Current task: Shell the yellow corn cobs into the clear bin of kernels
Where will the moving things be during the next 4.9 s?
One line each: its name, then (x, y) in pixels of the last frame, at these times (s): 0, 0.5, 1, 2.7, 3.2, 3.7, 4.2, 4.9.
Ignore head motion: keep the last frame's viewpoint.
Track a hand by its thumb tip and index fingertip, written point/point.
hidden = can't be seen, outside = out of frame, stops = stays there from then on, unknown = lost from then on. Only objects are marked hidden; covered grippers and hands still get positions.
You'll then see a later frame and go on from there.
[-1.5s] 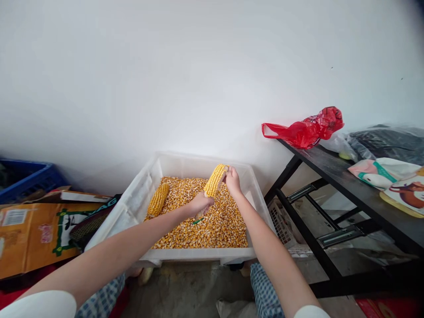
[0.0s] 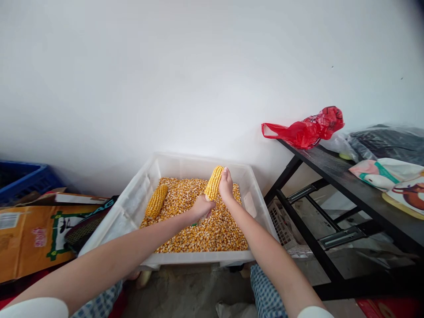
partly shelled yellow corn cob: (213, 187) (211, 189) (211, 187) (209, 185) (208, 186) (209, 185) (206, 185) (204, 187)
left hand: (214, 207)/(212, 207) (213, 208)/(211, 207) (212, 206)/(210, 204) (214, 201)/(211, 200) (213, 203)/(211, 201) (214, 202)/(212, 201) (213, 198)/(211, 198) (211, 199)/(209, 200)

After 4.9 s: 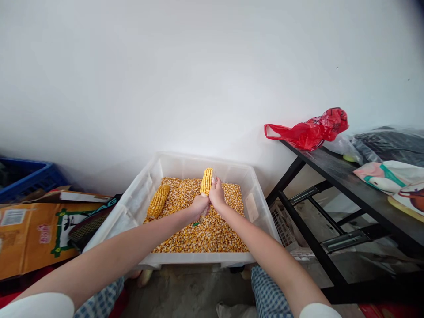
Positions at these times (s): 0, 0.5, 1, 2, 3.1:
partly shelled yellow corn cob: (206, 187) (202, 181) (203, 183) (206, 179) (194, 170)
left hand: (213, 200)/(211, 201) (213, 191)/(210, 193) (213, 193)/(211, 194) (214, 191)/(209, 195) (198, 168)/(199, 179)
right hand: (214, 182)/(213, 181) (209, 175)/(202, 178) (214, 175)/(206, 182) (207, 172)/(204, 177) (337, 200)/(344, 173)

